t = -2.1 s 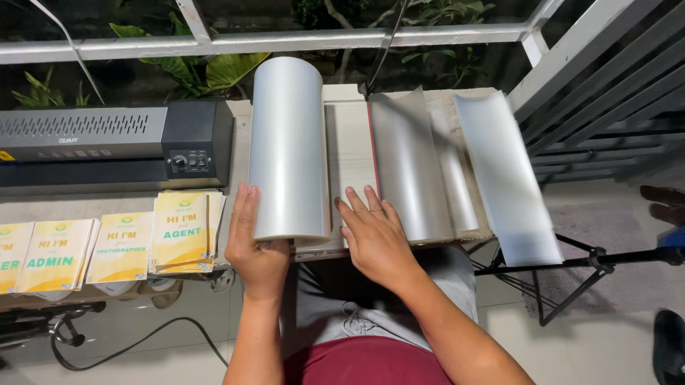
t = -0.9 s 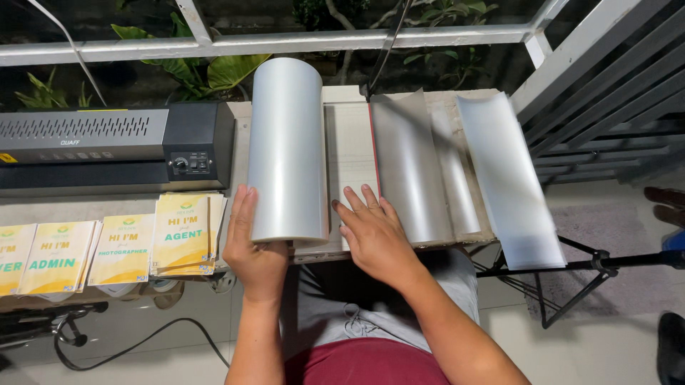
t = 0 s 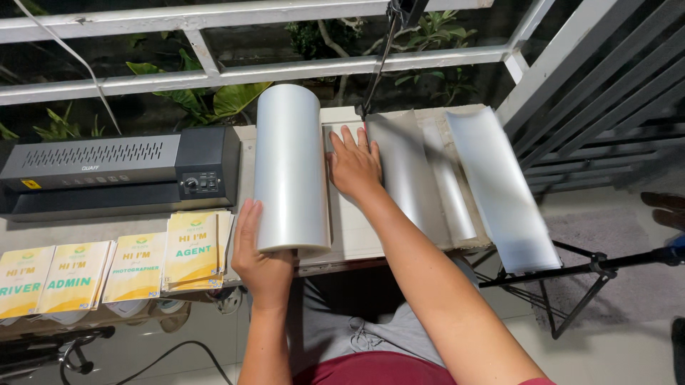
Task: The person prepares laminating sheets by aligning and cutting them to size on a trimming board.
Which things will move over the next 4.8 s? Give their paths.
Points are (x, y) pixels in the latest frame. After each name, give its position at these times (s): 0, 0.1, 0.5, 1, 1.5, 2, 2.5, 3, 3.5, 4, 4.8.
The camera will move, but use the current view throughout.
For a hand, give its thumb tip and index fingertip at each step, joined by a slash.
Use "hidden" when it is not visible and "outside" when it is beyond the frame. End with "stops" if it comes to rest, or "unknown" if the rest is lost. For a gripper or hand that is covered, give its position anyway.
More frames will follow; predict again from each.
roll of laminating film: (291, 170) (289, 170) (286, 171) (278, 170) (259, 171) stops
cut translucent laminating sheet: (449, 182) (449, 182) (449, 182) (449, 182) (449, 182) (449, 182) (449, 178) (453, 174) (467, 143) (409, 184) (406, 185)
left hand: (278, 223)/(259, 204) (276, 224)/(254, 206) (272, 226)/(248, 208) (266, 229)/(238, 209) (242, 230)/(217, 216) (281, 268)/(247, 219) (389, 228)/(390, 214) (392, 231)/(391, 219) (386, 199)/(390, 195) (392, 215)/(378, 193) (385, 212)/(376, 195)
right hand: (332, 156)/(332, 134) (331, 156)/(332, 135) (331, 154)/(331, 134) (330, 153)/(331, 135) (330, 152)/(332, 135) (340, 161)/(342, 143) (460, 180)/(458, 172) (481, 165)/(477, 160) (500, 161)/(493, 153) (436, 185)/(435, 174) (431, 181)/(431, 165)

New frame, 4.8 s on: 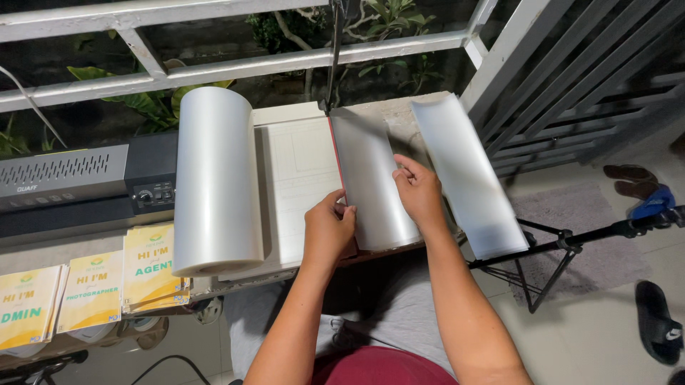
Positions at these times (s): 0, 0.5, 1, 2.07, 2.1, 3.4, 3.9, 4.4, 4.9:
right hand: (398, 174)/(397, 158) (397, 170)/(396, 154) (397, 167)/(396, 153) (394, 165)/(393, 151) (394, 166)/(393, 151) (370, 116)/(365, 111) stops

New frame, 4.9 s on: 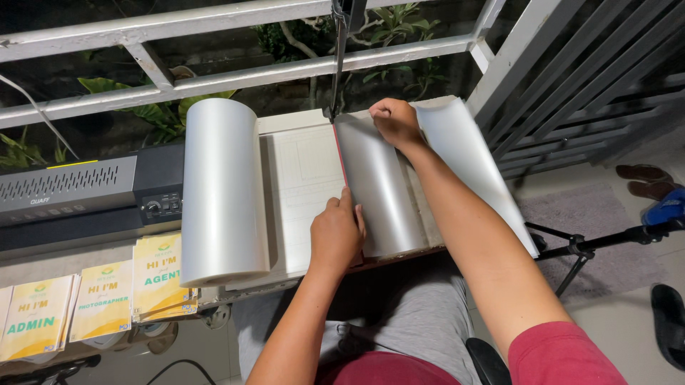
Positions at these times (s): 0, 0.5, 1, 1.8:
right hand: (378, 115)/(370, 113) (376, 115)/(369, 113) (368, 117)/(364, 112) (379, 151)/(372, 145)

